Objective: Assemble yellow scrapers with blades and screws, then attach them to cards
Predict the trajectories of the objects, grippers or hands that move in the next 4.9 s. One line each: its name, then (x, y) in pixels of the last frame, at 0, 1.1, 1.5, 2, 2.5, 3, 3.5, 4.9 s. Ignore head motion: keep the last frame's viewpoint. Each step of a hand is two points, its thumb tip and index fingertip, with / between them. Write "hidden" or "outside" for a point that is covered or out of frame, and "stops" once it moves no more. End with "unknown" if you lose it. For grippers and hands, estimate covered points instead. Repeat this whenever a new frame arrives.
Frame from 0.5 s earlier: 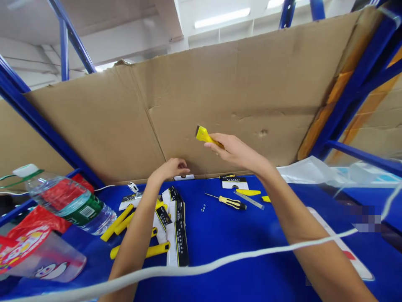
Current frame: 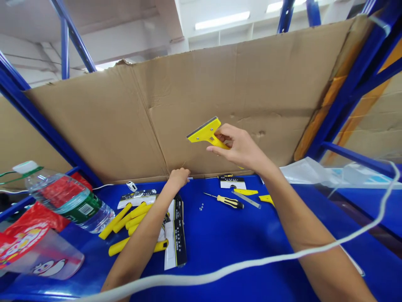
yellow scraper with blade: (212, 138) (226, 135) (234, 127) (230, 130) (223, 136) (220, 140) (218, 139) (210, 172)
black and white packaging card: hidden (196, 155) (201, 159) (201, 166) (199, 170) (205, 165) (205, 155) (205, 154)
right hand: (207, 149)/(216, 143) (214, 138)/(222, 134) (223, 121)/(234, 118) (219, 124)/(228, 121) (211, 131)/(223, 130) (203, 139)/(211, 141) (205, 134)/(211, 144) (220, 131)/(208, 152)

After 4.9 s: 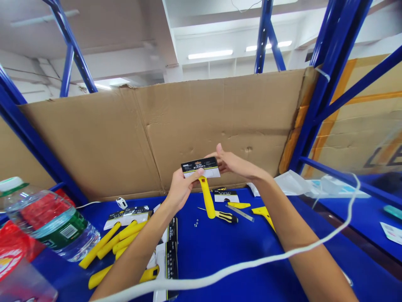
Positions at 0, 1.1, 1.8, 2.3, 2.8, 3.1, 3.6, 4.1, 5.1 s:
yellow scraper with blade: (205, 186) (196, 158) (197, 178) (197, 170) (201, 205) (186, 240) (176, 253) outside (112, 290)
black and white packaging card: (200, 169) (188, 155) (183, 173) (186, 164) (187, 186) (193, 217) (209, 249) outside (170, 272)
yellow scraper body: (266, 215) (266, 215) (266, 215) (266, 215) (266, 215) (266, 215) (293, 255) (264, 222) (223, 208)
left hand: (205, 169)/(201, 166) (173, 153)/(184, 151) (188, 177)/(187, 172) (174, 151)/(185, 150) (191, 182)/(193, 173) (203, 213)/(212, 209) (218, 240)/(238, 254) outside (165, 300)/(174, 262)
right hand: (213, 148)/(203, 167) (192, 167)/(195, 159) (194, 191)/(200, 189) (191, 180)/(192, 172) (199, 206)/(205, 204) (241, 215)/(244, 213) (261, 224)/(263, 215) (260, 217)/(258, 211) (232, 194)/(227, 198)

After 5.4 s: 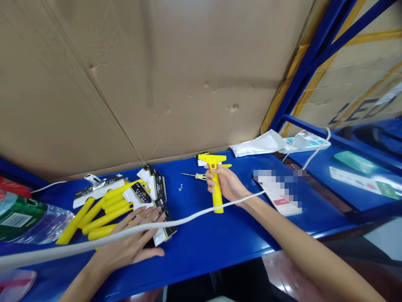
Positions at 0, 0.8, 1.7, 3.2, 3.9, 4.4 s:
yellow scraper with blade: (104, 251) (124, 227) stops
yellow scraper body: (215, 179) (232, 160) (221, 166) (200, 186) (198, 199) (199, 200)
small yellow clamp plate: (225, 166) hidden hidden (173, 175) (179, 188) (183, 184)
right hand: (208, 169)/(207, 167) (219, 154)/(222, 160) (221, 174)/(223, 167) (188, 178)/(192, 183) (197, 173)/(199, 177) (218, 171)/(221, 172)

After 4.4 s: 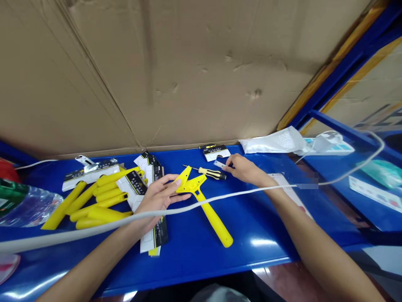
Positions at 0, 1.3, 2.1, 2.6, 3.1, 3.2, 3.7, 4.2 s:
yellow scraper body: (205, 205) (207, 219) (205, 211) (208, 204) (208, 208) (208, 209) (209, 212) (209, 205)
small yellow clamp plate: (183, 178) (184, 180) (177, 186) (185, 186) (179, 178) (177, 178) (191, 187) (189, 184)
thin metal blade: (221, 165) (192, 190) (194, 182) (196, 179) (193, 184) (192, 185) (181, 189) hidden
left hand: (185, 180)/(184, 179) (191, 190)/(187, 181) (185, 186)/(181, 180) (189, 185)/(186, 178) (181, 183)/(177, 176) (180, 181)/(177, 177) (193, 189)/(193, 183) (188, 185)/(187, 180)
right hand: (224, 167)/(226, 168) (194, 192)/(202, 191) (195, 184)/(198, 183) (195, 182)/(199, 178) (194, 184)/(196, 183) (193, 187)/(195, 185) (193, 187)/(196, 181) (189, 189)/(193, 199)

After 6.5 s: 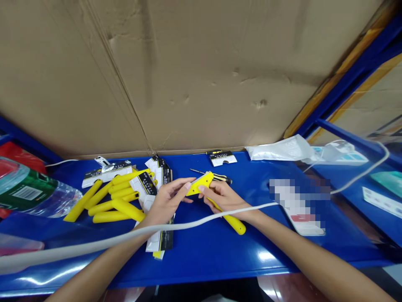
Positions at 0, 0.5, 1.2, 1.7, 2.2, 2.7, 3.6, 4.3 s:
yellow scraper body: (218, 206) (217, 204) (218, 200) (218, 201) (218, 197) (225, 189) (221, 193) (218, 202)
small yellow clamp plate: (200, 184) (200, 183) (203, 177) (204, 177) (207, 175) (219, 164) (211, 170) (207, 175)
thin metal blade: hidden (197, 179) (200, 173) (203, 172) (204, 171) (217, 160) (208, 166) hidden
tiny silver screw: hidden hidden hidden hidden hidden hidden (188, 180) (200, 178)
left hand: (195, 184)/(198, 181) (194, 184)/(192, 187) (189, 178)/(191, 178) (189, 179)/(189, 183) (186, 177)/(189, 180) (185, 185)/(186, 185) (191, 185)/(189, 185) (200, 181)/(198, 181)
right hand: (196, 186)/(201, 199) (195, 190)/(200, 199) (200, 180)/(203, 191) (202, 179)/(203, 191) (206, 176)/(205, 187) (216, 167)/(213, 177) (209, 172)/(208, 185) (202, 180)/(204, 190)

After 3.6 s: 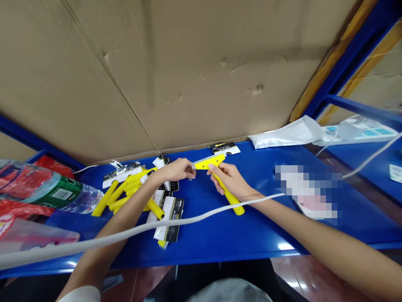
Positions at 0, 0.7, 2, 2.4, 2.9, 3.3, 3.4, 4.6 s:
yellow scraper body: (222, 183) (219, 191) (220, 184) (219, 185) (218, 197) (218, 199) (218, 199) (223, 177)
small yellow clamp plate: (210, 162) (207, 167) (211, 162) (210, 163) (199, 179) (199, 182) (198, 183) (220, 153)
thin metal blade: (207, 159) hidden (208, 158) (206, 159) (188, 184) (188, 187) (188, 188) (217, 149)
tiny silver screw: (192, 174) (200, 170) (204, 165) (203, 166) (194, 184) (193, 188) (193, 189) hidden
tiny silver screw: hidden hidden (189, 179) (189, 179) (205, 172) (204, 174) (204, 175) hidden
left hand: (195, 179)/(194, 179) (200, 174)/(199, 174) (190, 178)/(189, 177) (190, 181)/(190, 179) (204, 174)/(203, 172) (207, 180)/(205, 175) (207, 182)/(204, 172) (222, 178)/(221, 159)
right hand: (208, 164)/(209, 176) (201, 172)/(206, 182) (208, 163)/(209, 173) (207, 165)/(208, 175) (196, 185)/(203, 192) (195, 188)/(203, 195) (196, 188)/(202, 196) (216, 156)/(220, 166)

